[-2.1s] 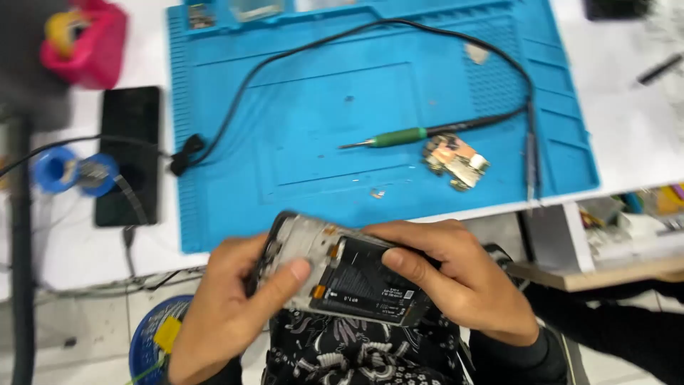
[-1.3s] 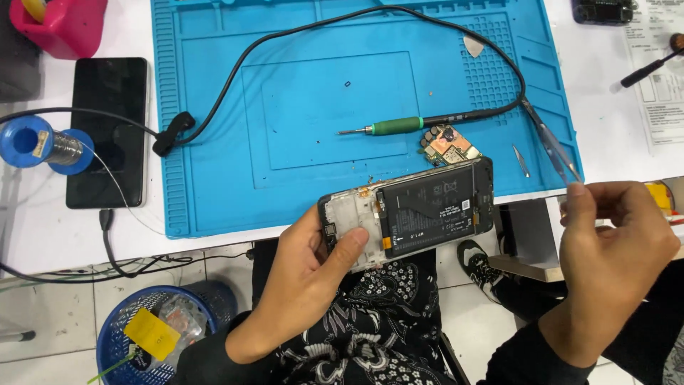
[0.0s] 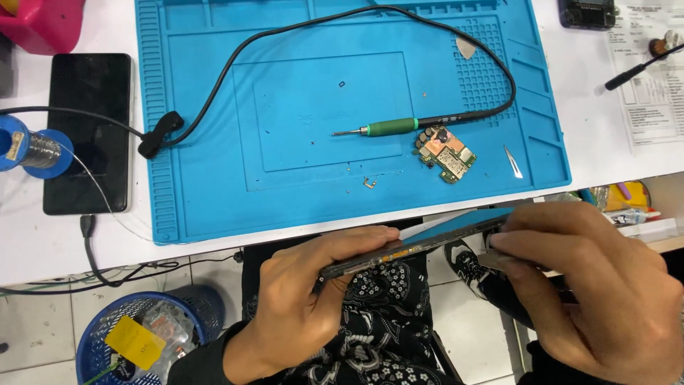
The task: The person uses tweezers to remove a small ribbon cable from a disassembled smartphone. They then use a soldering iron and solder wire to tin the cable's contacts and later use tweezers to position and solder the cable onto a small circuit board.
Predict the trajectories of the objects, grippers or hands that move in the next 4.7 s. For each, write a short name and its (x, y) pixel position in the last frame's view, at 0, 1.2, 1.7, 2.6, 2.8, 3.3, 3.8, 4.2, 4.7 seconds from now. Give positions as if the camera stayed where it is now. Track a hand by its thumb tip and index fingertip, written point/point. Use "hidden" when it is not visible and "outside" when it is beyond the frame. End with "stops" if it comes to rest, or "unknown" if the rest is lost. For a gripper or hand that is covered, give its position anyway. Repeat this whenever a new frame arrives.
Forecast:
disassembled smartphone with exposed battery: (411, 244) (418, 248) (413, 260) (406, 256) (407, 255) (409, 250) (413, 251) (414, 252) (413, 246)
metal tweezers: hidden hidden hidden hidden (432, 250) (426, 246) (427, 248) (425, 249) (425, 231)
small orange ribbon cable: (395, 256) (402, 259) (402, 261) (396, 256) (397, 255) (397, 250) (404, 251) (404, 249) (404, 229)
left hand: (345, 259)/(380, 233) (324, 286)/(381, 242) (339, 264)/(383, 245) (351, 256)/(379, 241) (354, 254)/(382, 242) (361, 245)/(383, 237) (369, 251)/(390, 238) (371, 250)/(393, 236) (372, 251)/(376, 241)
right hand: (503, 258)/(504, 235) (471, 258)/(446, 238) (459, 243)/(440, 244) (462, 227)/(454, 256) (468, 227)/(459, 260) (454, 226)/(461, 257) (446, 248)/(442, 255) (452, 246)/(424, 241) (445, 228)/(420, 214)

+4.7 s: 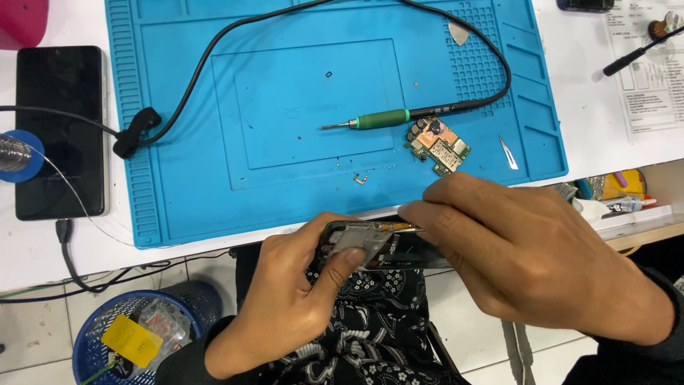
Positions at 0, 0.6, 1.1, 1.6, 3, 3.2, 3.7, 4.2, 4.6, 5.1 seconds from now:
disassembled smartphone with exposed battery: (404, 244) (377, 258) (377, 269) (383, 266) (386, 255) (386, 241) (384, 246) (384, 253) (382, 251) (375, 251)
metal tweezers: (415, 230) (594, 157) (483, 180) (448, 223) (498, 237) (483, 242) (426, 222) (427, 225) (424, 223) (415, 221)
small orange ribbon cable: (394, 227) (361, 223) (366, 233) (392, 227) (385, 213) (381, 203) (385, 203) (389, 213) (389, 213) (382, 212)
left hand: (361, 250)/(366, 239) (331, 252)/(338, 225) (335, 258)/(336, 226) (354, 246)/(356, 228) (347, 242)/(349, 206) (345, 237)/(356, 202) (353, 236)/(364, 202) (355, 249)/(366, 209) stops
right hand: (437, 226)/(410, 211) (579, 170)/(566, 125) (470, 187)/(441, 127) (458, 243)/(427, 192) (479, 238)/(462, 198) (478, 245)/(455, 200) (433, 229)/(436, 220) (437, 228)/(437, 224) (429, 229)/(435, 222) (427, 228)/(425, 220)

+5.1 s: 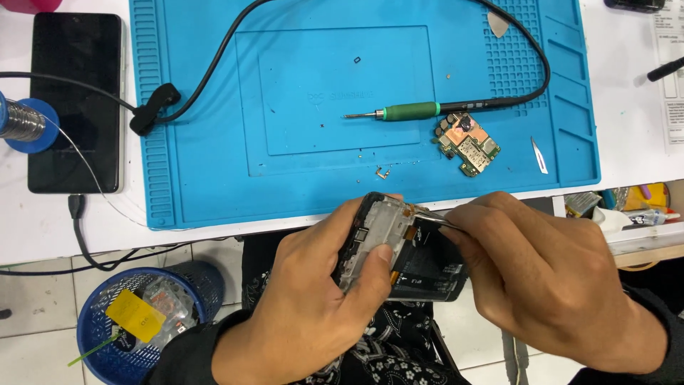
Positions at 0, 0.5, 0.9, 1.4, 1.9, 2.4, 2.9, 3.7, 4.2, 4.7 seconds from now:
disassembled smartphone with exposed battery: (404, 250) (407, 254) (406, 260) (402, 256) (405, 258) (401, 245) (390, 234) (338, 218) stops
metal tweezers: (447, 221) (454, 228) (449, 230) (445, 226) (445, 228) (439, 217) (425, 207) (361, 186) (355, 185) (352, 185)
small orange ribbon cable: (415, 210) (420, 215) (418, 219) (412, 213) (414, 215) (407, 204) (393, 195) (335, 179) stops
left hand: (382, 247)/(396, 205) (386, 250)/(397, 210) (385, 259)/(394, 213) (376, 250)/(390, 209) (379, 253)/(389, 215) (372, 236)/(385, 207) (359, 229)/(372, 208) (311, 213)/(320, 202) (310, 215)/(317, 209) (309, 214)/(320, 201)
right hand: (459, 230)/(457, 221) (461, 242)/(459, 226) (461, 240)/(461, 230) (455, 228)/(458, 230) (455, 234)/(457, 230) (441, 221)/(448, 222) (424, 211)/(433, 211) (358, 192)/(366, 191) (352, 190)/(367, 191) (352, 187)/(363, 190)

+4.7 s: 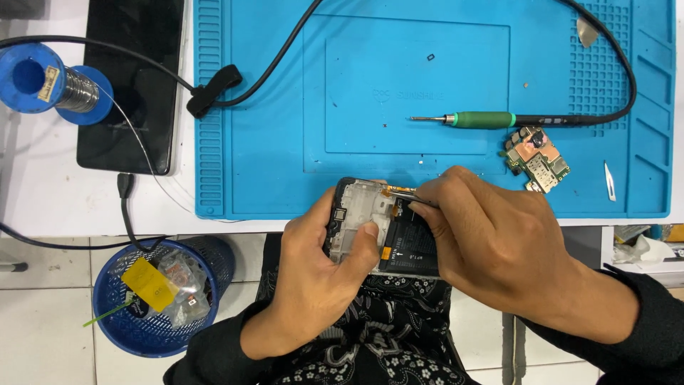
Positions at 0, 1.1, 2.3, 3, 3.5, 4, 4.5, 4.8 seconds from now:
disassembled smartphone with exposed battery: (395, 229) (400, 231) (404, 235) (234, 91) (252, 41) (257, 46) stops
metal tweezers: (421, 199) (424, 205) (428, 224) (588, 234) (552, 251) (522, 232) (483, 214) (487, 226)
small orange ribbon cable: (398, 189) (403, 196) (410, 218) (541, 212) (503, 227) (486, 215) (470, 208) (462, 207)
left hand: (370, 224)/(380, 210) (372, 226)/(384, 199) (372, 230)/(385, 215) (196, 10)/outside outside outside (469, 215)/(455, 209) (452, 203)/(441, 208)
right hand: (423, 202)/(431, 205) (430, 208)/(432, 202) (433, 223)/(429, 219) (553, 230)/(562, 209) (522, 242)/(525, 239) (508, 227)/(515, 225) (476, 212)/(481, 204) (466, 221)/(471, 201)

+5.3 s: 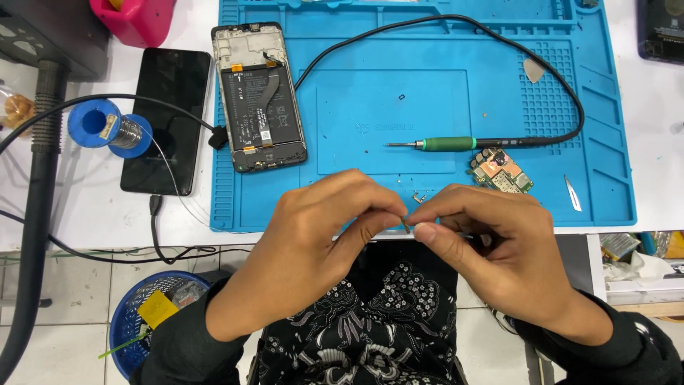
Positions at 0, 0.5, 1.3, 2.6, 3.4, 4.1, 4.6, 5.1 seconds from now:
metal tweezers: (470, 234) (462, 235) (481, 231) (527, 149) (450, 133) (439, 137) stops
small orange ribbon cable: (407, 225) (406, 240) (422, 205) (403, 132) (399, 127) (401, 132) stops
left hand: (395, 217)/(401, 214) (400, 234)/(405, 216) (411, 227)/(401, 229) (380, 123)/(379, 137) (373, 113)/(366, 145) stops
right hand: (419, 228)/(416, 230) (410, 237)/(418, 245) (426, 214)/(429, 218) (512, 155)/(499, 120) (485, 117)/(455, 124) (459, 129)/(444, 127) stops

